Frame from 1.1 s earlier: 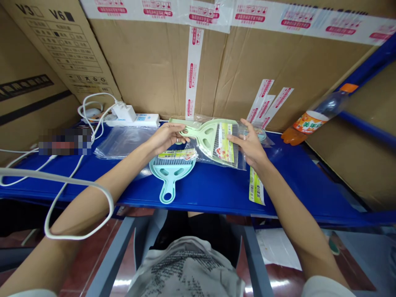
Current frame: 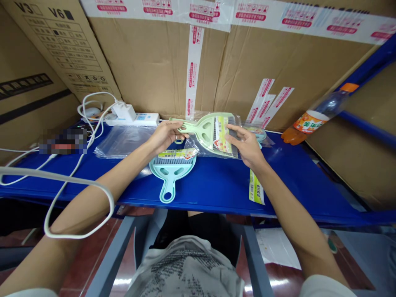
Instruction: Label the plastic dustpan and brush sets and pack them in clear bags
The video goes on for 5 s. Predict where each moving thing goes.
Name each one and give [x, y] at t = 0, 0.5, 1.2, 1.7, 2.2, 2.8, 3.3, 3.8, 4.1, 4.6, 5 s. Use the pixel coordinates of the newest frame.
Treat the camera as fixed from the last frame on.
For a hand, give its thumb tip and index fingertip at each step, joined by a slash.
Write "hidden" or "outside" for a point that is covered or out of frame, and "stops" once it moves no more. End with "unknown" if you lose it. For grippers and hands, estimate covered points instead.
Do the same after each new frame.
green dustpan and brush set in clear bag: [213, 134] [212, 133] [215, 139] [214, 136] [213, 135] [213, 134] [246, 123] [266, 127] [250, 131] stops
left hand: [186, 124]/[186, 129] [186, 123]/[185, 129] [190, 128]/[190, 132] [187, 126]/[187, 131] [187, 124]/[186, 129] [185, 123]/[186, 128] [188, 118]/[196, 124] [187, 122]/[190, 124] [185, 122]/[188, 123] [177, 119]/[180, 119] [166, 144]/[168, 140]
right hand: [222, 137]/[225, 126] [230, 129]/[226, 126] [230, 130]/[232, 136] [237, 128]/[235, 131] [239, 125]/[237, 123] [235, 123]/[229, 128] [261, 118]/[267, 121] [259, 113]/[255, 113] [247, 117]/[244, 118] [238, 127]/[237, 130] [192, 152]/[190, 150]

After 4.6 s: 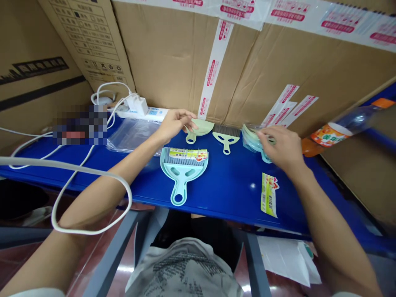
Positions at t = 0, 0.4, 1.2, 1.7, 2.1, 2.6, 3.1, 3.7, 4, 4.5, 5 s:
blue dustpan and brush set with label: [184, 167] [184, 167] [197, 163] [202, 147] [206, 165] [214, 152] [216, 146] [219, 146] [223, 142] [235, 135] [228, 141]
left hand: [193, 119]/[196, 119] [179, 143]/[181, 140] [189, 137]/[183, 140] [205, 132]/[202, 131] [211, 153]/[211, 149] [207, 146]/[211, 140] [207, 145]/[210, 137] [208, 147]/[210, 137] [203, 120]/[201, 127] [150, 113]/[147, 112] [212, 144]/[207, 132]
right hand: [257, 133]/[254, 136] [204, 154]/[202, 152] [218, 154]/[216, 146] [225, 152]/[225, 138] [221, 153]/[214, 153] [222, 158]/[220, 144] [224, 151]/[223, 141] [224, 154]/[225, 143] [230, 146]/[231, 139] [241, 142]/[241, 127] [234, 147]/[235, 133]

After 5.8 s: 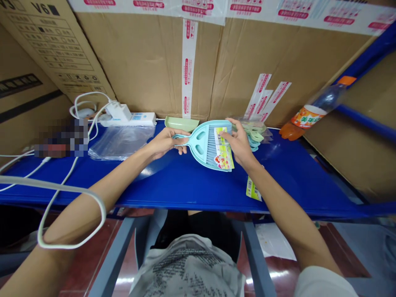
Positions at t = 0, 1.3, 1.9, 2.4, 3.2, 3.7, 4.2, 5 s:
blue dustpan and brush set with label: [210, 145] [203, 133] [205, 135] [204, 135] [204, 139] [216, 122] [220, 121] [215, 132]
clear plastic bag: hidden hidden hidden hidden [123, 142] [123, 142] [124, 145] [169, 185]
left hand: [194, 142]/[193, 140] [187, 134]/[187, 131] [190, 136]/[188, 134] [189, 136]/[188, 133] [187, 136]/[188, 133] [130, 128]/[110, 122] [124, 130]/[120, 130] [179, 167]/[182, 168]
right hand: [217, 132]/[225, 120] [223, 127]/[216, 119] [216, 132]/[227, 109] [211, 136]/[207, 124] [209, 151]/[208, 121] [220, 135]/[226, 105] [223, 133]/[231, 102] [224, 148]/[220, 114]

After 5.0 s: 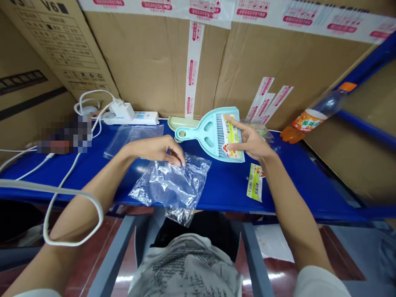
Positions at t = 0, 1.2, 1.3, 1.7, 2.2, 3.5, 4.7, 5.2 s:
blue dustpan and brush set with label: [218, 134] [206, 141] [208, 138] [205, 146] [205, 140] stops
clear plastic bag: [172, 185] [161, 146] [157, 141] [159, 149] [166, 142] [185, 134] [194, 141] [193, 139]
left hand: [182, 167]/[185, 168] [162, 107]/[162, 107] [159, 110]/[160, 118] [167, 134]/[160, 131] [167, 123]/[165, 117] [178, 126]/[173, 117] [182, 125]/[182, 133] [181, 122]/[183, 130]
right hand: [226, 150]/[223, 115] [211, 153]/[208, 125] [213, 150]/[213, 121] [209, 158]/[205, 132] [208, 151]/[211, 122] [210, 146]/[217, 119] [216, 136]/[223, 116] [221, 133]/[221, 128]

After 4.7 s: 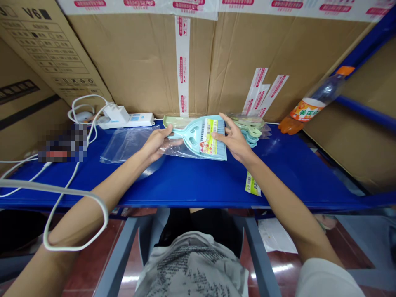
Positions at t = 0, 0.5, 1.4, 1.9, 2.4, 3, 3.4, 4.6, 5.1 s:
blue dustpan and brush set with label: [204, 137] [202, 135] [201, 134] [199, 133] [199, 132] [195, 130] [192, 131] [193, 134] [198, 135]
clear plastic bag: [189, 139] [188, 137] [187, 136] [188, 136] [189, 135] [199, 132] [195, 132] [196, 136] [201, 137]
left hand: [176, 123]/[176, 131] [175, 121]/[177, 129] [173, 119]/[176, 126] [172, 118]/[174, 125] [170, 119]/[174, 127] [166, 113]/[164, 126] [163, 110]/[167, 123] [166, 112]/[168, 125] [168, 115]/[168, 128]
right hand: [210, 132]/[218, 112] [216, 128]/[216, 124] [213, 130]/[214, 121] [214, 129]/[218, 110] [219, 127]/[218, 129] [226, 125]/[225, 125] [220, 125]/[227, 121] [215, 125]/[210, 126] [217, 125]/[216, 131]

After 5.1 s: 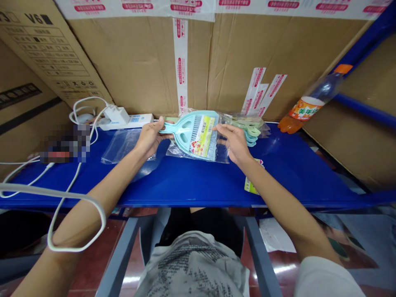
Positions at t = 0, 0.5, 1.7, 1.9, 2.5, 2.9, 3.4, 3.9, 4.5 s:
blue dustpan and brush set with label: [196, 134] [199, 132] [253, 110] [249, 119] [240, 108] stops
clear plastic bag: [199, 137] [202, 135] [251, 107] [247, 117] [239, 105] stops
green dustpan: [171, 120] [171, 120] [171, 120] [171, 120] [171, 120] [171, 120] [171, 114] [175, 118] [192, 145]
green hand brush: hidden hidden [209, 128] [209, 128] [209, 128] [209, 128] [207, 126] [222, 101] [216, 130]
left hand: [167, 116]/[168, 128] [170, 117]/[175, 125] [169, 114]/[182, 130] [169, 114]/[182, 131] [178, 132]/[182, 129] [193, 167]/[203, 162] [180, 139]/[179, 140] [173, 142]/[181, 138] [175, 149]/[182, 148]
right hand: [215, 125]/[215, 131] [214, 125]/[218, 127] [254, 93]/[248, 93] [242, 105]/[240, 105] [225, 120]/[223, 124] unknown

